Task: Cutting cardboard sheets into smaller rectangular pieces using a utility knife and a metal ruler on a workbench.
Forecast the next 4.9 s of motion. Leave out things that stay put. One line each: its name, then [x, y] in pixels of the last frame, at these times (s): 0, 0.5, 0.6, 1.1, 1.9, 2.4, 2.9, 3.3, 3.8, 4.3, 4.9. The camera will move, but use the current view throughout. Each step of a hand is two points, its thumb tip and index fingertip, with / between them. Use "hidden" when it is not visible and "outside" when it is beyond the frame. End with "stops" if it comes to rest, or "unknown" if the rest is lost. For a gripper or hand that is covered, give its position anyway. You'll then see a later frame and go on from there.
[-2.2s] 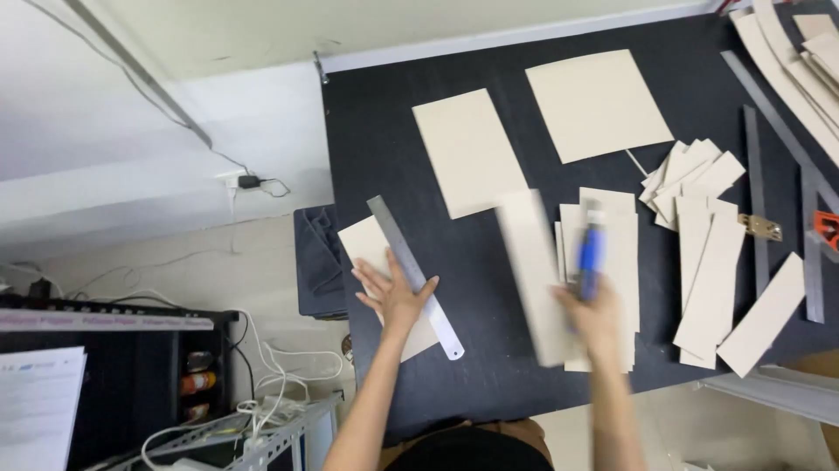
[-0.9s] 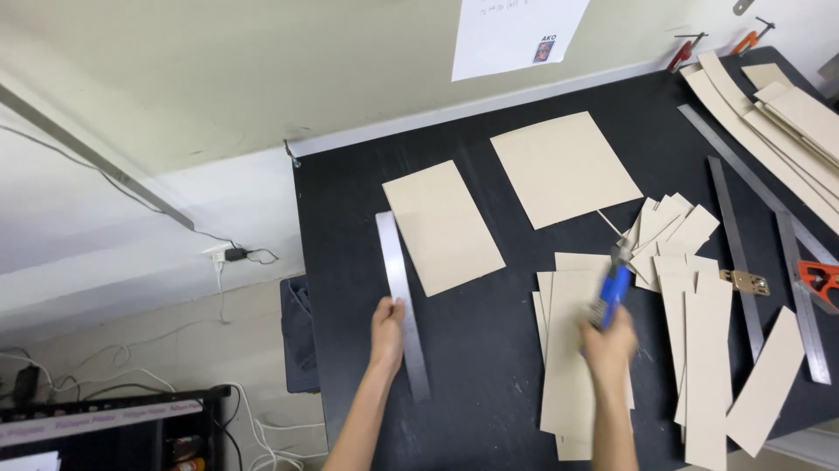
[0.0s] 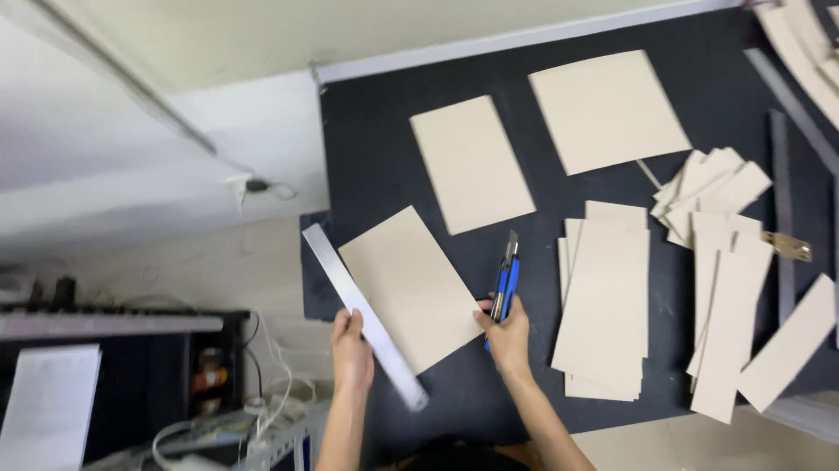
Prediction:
metal ruler: [364, 317] [392, 307] [388, 308] [388, 305] [396, 296] stops
blue utility knife: [506, 281] [464, 314] [445, 342] [448, 366] [453, 368] [454, 367] [396, 249] [365, 240] [458, 389] [367, 245] [451, 389]
beige cardboard sheet: [412, 288] [384, 299] stops
left hand: [357, 313]/[364, 312] [388, 305]/[381, 306] [389, 315]/[365, 301] [409, 352]/[370, 280] [420, 345]/[377, 271] [421, 344]/[379, 271] [415, 347]/[383, 275] [417, 346]/[383, 274] [419, 349]/[383, 273] [416, 346]/[382, 274] [411, 347]/[381, 278]
right hand: [477, 315]/[492, 296] [467, 341]/[470, 312] [460, 372]/[445, 337] [465, 406]/[452, 366] [478, 412]/[451, 365] [480, 414]/[451, 364] [409, 274]/[396, 241] [380, 267]/[369, 240] [474, 443]/[459, 385] [380, 271]/[368, 241] [464, 418]/[446, 384]

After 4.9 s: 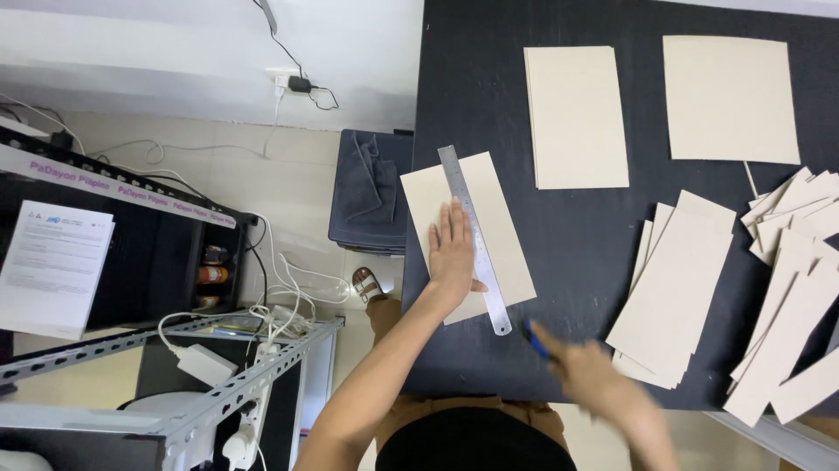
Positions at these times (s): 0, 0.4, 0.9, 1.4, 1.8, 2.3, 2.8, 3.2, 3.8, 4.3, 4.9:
metal ruler: [475, 241] [477, 241] [477, 245] [483, 245] [472, 248] [428, 245] [499, 258] [599, 258] [661, 259] [644, 267] [550, 173]
blue utility knife: [536, 341] [470, 173] [549, 351] [583, 246] [733, 323] [528, 242] [709, 294] [726, 333] outside [802, 177] [643, 140]
beige cardboard sheet: [468, 237] [468, 237] [468, 237] [468, 237] [468, 237] [472, 256] [556, 284] [645, 297] [694, 296] stops
narrow cardboard strip: hidden hidden hidden [538, 243] [699, 311] [703, 311] [687, 300] [681, 303] [816, 331] [793, 334] [793, 334]
left hand: [480, 292]/[464, 216] [483, 293]/[467, 213] [483, 296]/[465, 212] [500, 277]/[466, 209] [491, 255]/[439, 212] [442, 247]/[432, 238] [510, 267]/[504, 257] [603, 268]/[603, 257] [665, 265]/[671, 258] [653, 263]/[654, 252] [548, 173]/[550, 162]
right hand: [551, 372]/[528, 336] [469, 206]/[468, 167] [567, 379]/[544, 331] [559, 277]/[582, 262] [694, 340]/[714, 339] [516, 278]/[525, 262] [673, 313]/[713, 318] [671, 336]/[705, 355] [813, 368]/outside [736, 197]/[768, 184] [623, 174]/[641, 154]

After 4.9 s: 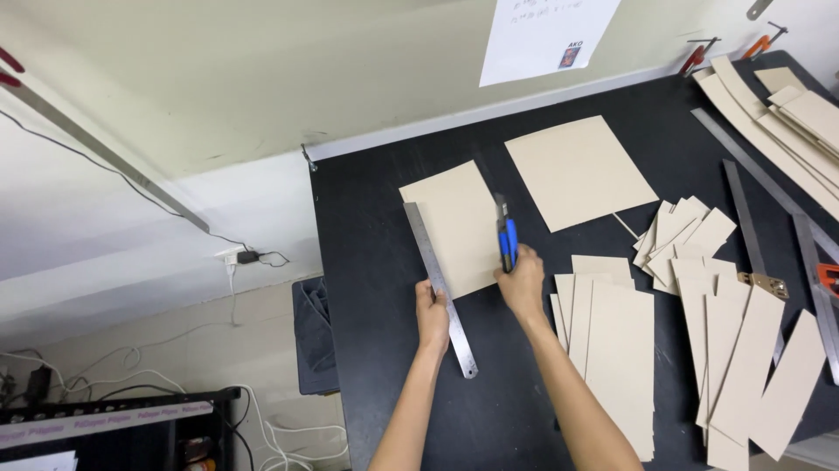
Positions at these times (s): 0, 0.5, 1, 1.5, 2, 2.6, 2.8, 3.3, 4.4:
metal ruler: [440, 290] [376, 374] [392, 369] [389, 367] [393, 362] stops
blue utility knife: [506, 238] [487, 337] [455, 407] [455, 421] [457, 422] [464, 422] [463, 422] [464, 423] [399, 364]
beige cardboard sheet: [458, 229] [401, 343] [383, 361] stops
left hand: [439, 291]/[438, 281] [381, 378]/[371, 365] [406, 385]/[386, 357] [416, 416]/[380, 354] [426, 412]/[379, 344] [429, 406]/[374, 341] [429, 407]/[375, 341] [428, 408]/[376, 341] [420, 412]/[382, 345]
right hand: [502, 271]/[511, 249] [457, 364]/[470, 353] [466, 435]/[458, 395] [476, 459]/[454, 419] [479, 461]/[452, 416] [495, 456]/[450, 415] [498, 456]/[451, 414] [497, 459]/[451, 416] [403, 397]/[386, 353]

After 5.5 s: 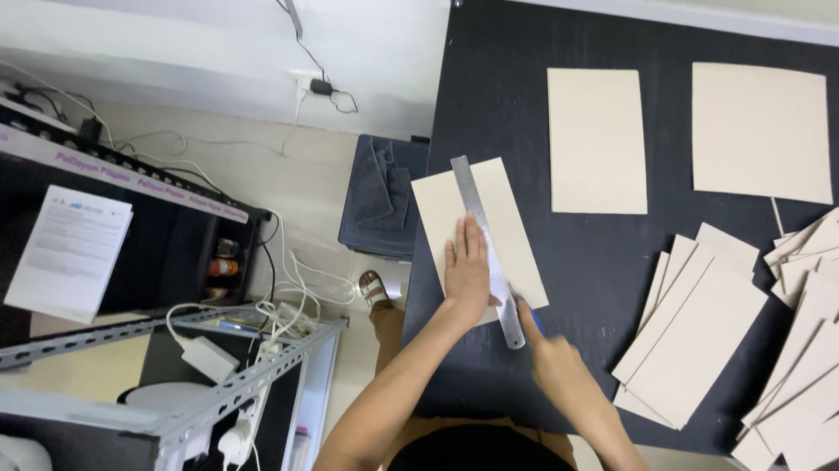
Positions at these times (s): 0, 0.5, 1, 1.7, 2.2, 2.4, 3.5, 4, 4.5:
metal ruler: [488, 253] [490, 254] [489, 251] [495, 257] [488, 255] [470, 254] [445, 273] [554, 208] [546, 232]
blue utility knife: [528, 314] [495, 176] [526, 318] [553, 237] outside outside [705, 355] [669, 200] [682, 191]
beige cardboard sheet: [478, 243] [478, 243] [478, 243] [478, 243] [478, 243] [478, 243] [648, 312] [702, 340] [702, 340]
narrow cardboard strip: hidden hidden hidden [514, 239] [817, 372] [808, 373] stops
beige cardboard sheet: [596, 141] [596, 141] [596, 141] [596, 141] [596, 141] [596, 141] [596, 141] [601, 149] [609, 153]
left hand: [496, 308]/[478, 230] [498, 305]/[480, 229] [499, 304]/[482, 225] [503, 312]/[484, 228] [515, 274]/[458, 222] [489, 267]/[436, 226] [452, 284]/[443, 260] [567, 216]/[565, 199] [571, 247]/[564, 231]
right hand: [541, 354]/[520, 306] [499, 201]/[494, 163] [551, 353]/[523, 302] [534, 270]/[556, 253] outside [801, 411]/[835, 417] [667, 361]/[689, 353] [646, 218]/[675, 196] [649, 217]/[669, 204]

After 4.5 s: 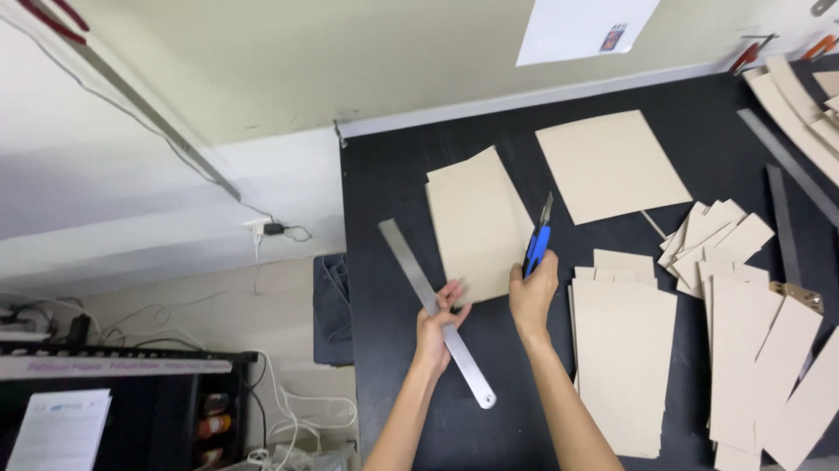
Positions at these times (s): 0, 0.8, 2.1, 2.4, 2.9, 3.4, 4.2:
metal ruler: [437, 313] [414, 354] [416, 341] stops
blue utility knife: [537, 242] [479, 382] [470, 403] [469, 401] [469, 400] [466, 401] [392, 300]
beige cardboard sheet: [480, 228] [407, 350] stops
left hand: [462, 319]/[451, 306] [427, 382]/[401, 345] [450, 395]/[400, 327] [449, 392]/[401, 325] [450, 393]/[400, 326] [449, 397]/[402, 325] [444, 399]/[405, 328]
right hand: [522, 271]/[534, 255] [480, 411]/[481, 378] [502, 440]/[477, 395] [507, 447]/[476, 397] [506, 448]/[475, 399] [507, 449]/[473, 399] [408, 320]/[391, 296]

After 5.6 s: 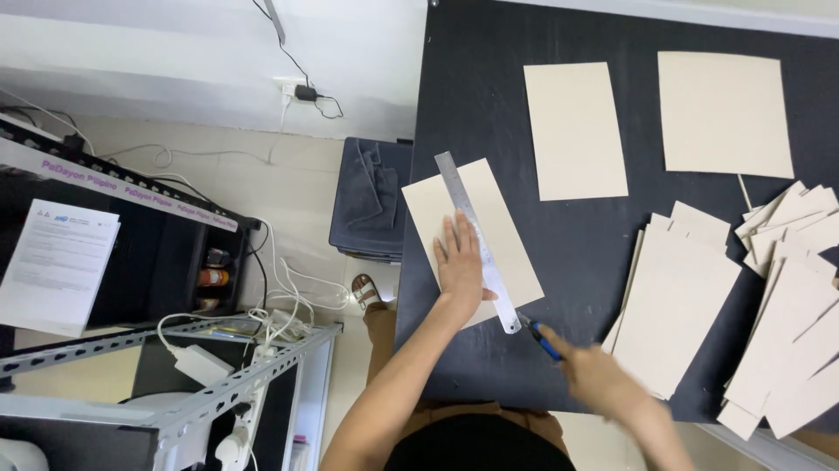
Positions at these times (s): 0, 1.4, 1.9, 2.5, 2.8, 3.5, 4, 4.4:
metal ruler: [477, 242] [481, 244] [486, 247] [451, 248] [448, 260] [517, 213] [498, 222] [468, 252]
blue utility knife: [541, 339] [558, 229] [771, 321] [552, 246] [499, 232] [717, 253] [606, 175] [558, 249]
beige cardboard sheet: [472, 243] [472, 243] [472, 243] [472, 243] [477, 267] [680, 321] stops
narrow cardboard strip: hidden hidden [686, 291] [802, 359] stops
beige cardboard sheet: [575, 131] [575, 131] [575, 131] [575, 131] [575, 131] [575, 131] [532, 174] [484, 243]
left hand: [490, 301]/[469, 225] [493, 300]/[468, 223] [512, 266]/[456, 216] [458, 263]/[412, 226] [453, 275]/[416, 246] [509, 229]/[504, 236] [497, 232]/[492, 236] [477, 267]/[463, 262]
right hand: [566, 368]/[543, 335] [541, 262]/[555, 259] [717, 333]/[729, 339] [533, 272]/[545, 255] [489, 264]/[502, 256] [680, 277]/[702, 268] [579, 202]/[598, 199] [543, 280]/[556, 279]

